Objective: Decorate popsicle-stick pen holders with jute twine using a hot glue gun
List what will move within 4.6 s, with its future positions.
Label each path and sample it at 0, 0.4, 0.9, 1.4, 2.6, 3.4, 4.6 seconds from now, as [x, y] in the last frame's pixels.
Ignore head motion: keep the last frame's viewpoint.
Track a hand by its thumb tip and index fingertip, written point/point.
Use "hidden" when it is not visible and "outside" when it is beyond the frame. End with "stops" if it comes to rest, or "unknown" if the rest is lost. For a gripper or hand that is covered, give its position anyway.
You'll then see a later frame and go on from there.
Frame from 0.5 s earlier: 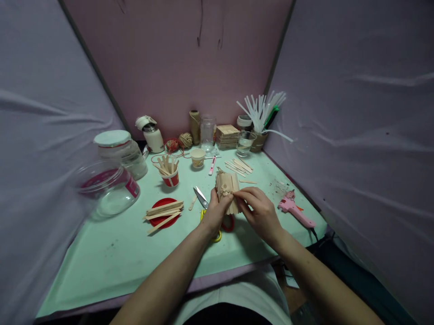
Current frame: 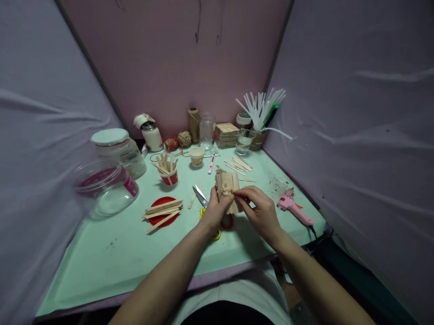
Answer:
short piece of jute twine: [231, 192] [231, 193] [234, 188] [232, 189] [232, 190] [231, 181] [234, 187]
right hand: [238, 196]/[233, 195] [238, 195]/[233, 194] [238, 192]/[235, 190] [236, 191]/[234, 190] [239, 198]/[232, 191] [241, 199]/[240, 186] [236, 189]/[234, 187]

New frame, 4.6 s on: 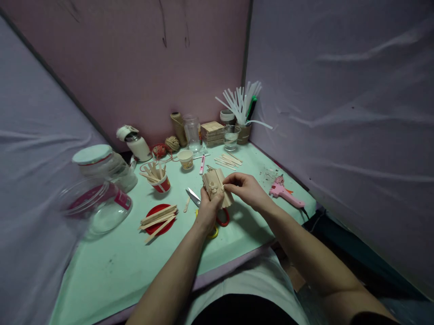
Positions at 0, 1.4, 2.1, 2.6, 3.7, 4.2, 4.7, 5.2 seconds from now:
short piece of jute twine: [222, 184] [215, 186] [214, 187] hidden hidden [222, 188] [226, 186] [225, 184]
right hand: [225, 186]/[223, 184] [220, 188]/[214, 187] [219, 188]/[212, 188] [228, 188]/[225, 184] [224, 196]/[223, 184] [227, 194]/[222, 188] [229, 188]/[226, 186] [230, 191]/[224, 183]

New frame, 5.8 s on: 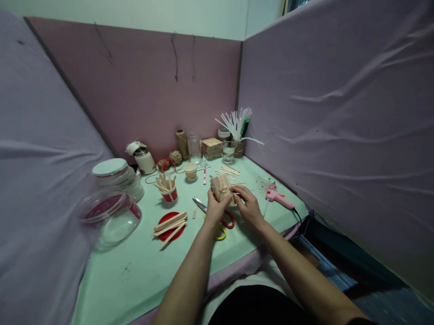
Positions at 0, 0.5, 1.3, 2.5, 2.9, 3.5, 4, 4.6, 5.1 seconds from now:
short piece of jute twine: [229, 189] [231, 188] [235, 188] [238, 187] [237, 187] [234, 188] stops
left hand: [231, 194]/[218, 185] [232, 193]/[221, 184] [235, 193]/[225, 185] [236, 193]/[226, 183] [236, 195]/[229, 184] [234, 196]/[230, 191] [231, 195]/[229, 191] [235, 197]/[227, 188] [235, 198]/[227, 188]
right hand: [234, 194]/[229, 188] [237, 194]/[231, 188] [239, 192]/[233, 188] [239, 186]/[238, 188] [237, 186]/[237, 189] [236, 187]/[234, 189] [235, 191]/[231, 187] [237, 192]/[235, 189] [235, 191]/[235, 189]

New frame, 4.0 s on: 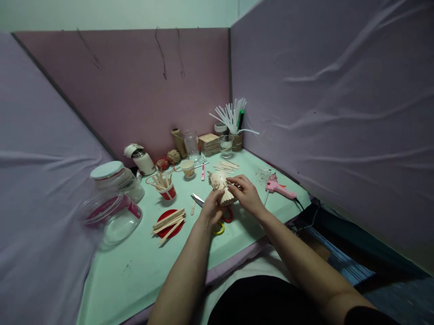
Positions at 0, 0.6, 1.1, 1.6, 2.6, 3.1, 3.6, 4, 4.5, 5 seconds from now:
pink hot glue gun: [279, 188] [279, 188] [279, 188] [279, 188] [279, 188] [279, 188] [274, 185] [275, 180] [252, 188] [250, 189]
short piece of jute twine: [227, 182] [229, 183] [228, 184] [228, 182] [233, 178] [234, 191] hidden hidden hidden hidden
left hand: [225, 189]/[225, 185] [229, 190]/[222, 182] [230, 191]/[222, 182] [229, 190]/[221, 181] [223, 188]/[215, 182] [222, 188]/[215, 183] [222, 189]/[216, 183] [223, 189]/[216, 182] [222, 189]/[212, 177] [223, 189]/[212, 176]
right hand: [229, 185]/[225, 181] [231, 185]/[230, 182] [229, 185]/[230, 183] [230, 182]/[230, 181] [234, 179]/[232, 181] [236, 191]/[233, 194] [272, 189]/[275, 182] [273, 182]/[273, 182] [255, 192]/[248, 198] [253, 192]/[248, 200]

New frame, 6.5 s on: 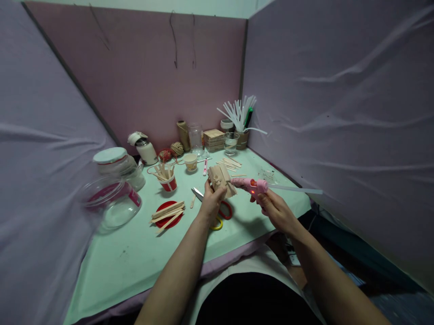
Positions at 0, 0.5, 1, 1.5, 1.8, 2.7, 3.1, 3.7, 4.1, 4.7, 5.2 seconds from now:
pink hot glue gun: [254, 187] [254, 187] [264, 177] [265, 184] [272, 185] stops
right hand: [257, 192]/[253, 201] [258, 191]/[253, 201] [264, 181]/[259, 181] [262, 183]/[261, 179] [237, 192]/[234, 193] [226, 177]/[226, 178] [226, 176]/[226, 176] [225, 176]/[225, 176] [225, 176]/[224, 177] [231, 173]/[226, 174] [227, 193]/[230, 185]

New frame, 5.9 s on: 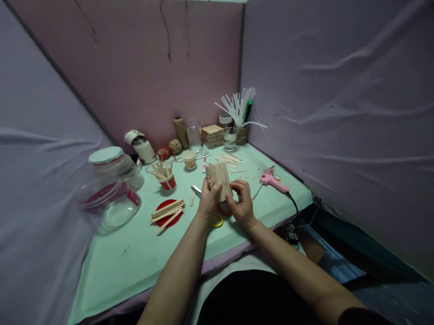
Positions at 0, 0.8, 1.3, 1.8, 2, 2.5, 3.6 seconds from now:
popsicle-stick pen holder: [218, 181] [222, 179] [230, 172] [230, 172] [230, 172] [231, 171] [229, 174]
left hand: [220, 181]/[217, 174] [211, 174]/[216, 167] [209, 175]/[212, 172] [206, 175]/[204, 179] [205, 175]/[206, 180] [225, 180]/[223, 174] [231, 185]/[228, 176]
right hand: [227, 195]/[230, 187] [222, 193]/[232, 179] [233, 185]/[238, 174] [228, 186]/[240, 174] [231, 185]/[240, 175] [241, 181]/[240, 175] [238, 185]/[238, 175]

